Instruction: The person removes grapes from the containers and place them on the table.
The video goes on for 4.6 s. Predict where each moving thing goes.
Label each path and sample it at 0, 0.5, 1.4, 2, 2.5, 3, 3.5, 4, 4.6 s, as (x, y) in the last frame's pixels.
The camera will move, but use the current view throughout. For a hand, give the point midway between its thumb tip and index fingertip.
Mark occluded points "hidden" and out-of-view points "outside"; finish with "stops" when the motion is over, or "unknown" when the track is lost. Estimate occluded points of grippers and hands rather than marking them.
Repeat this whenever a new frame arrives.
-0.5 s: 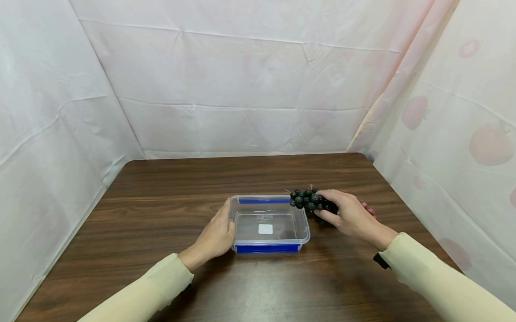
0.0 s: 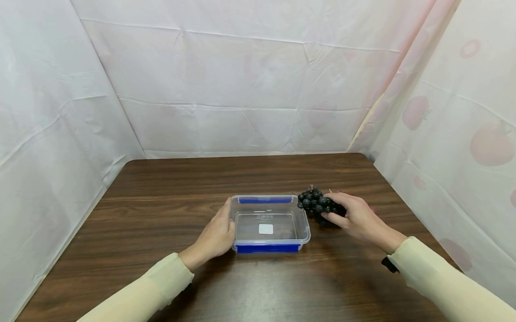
bunch of black grapes: (320, 204) (327, 208) (333, 214) (337, 220) (339, 226) (338, 230) (337, 237) (338, 242) hidden
right hand: (321, 209) (327, 212) (335, 219) (340, 224) (342, 229) (340, 235) (340, 240) (342, 246) unknown

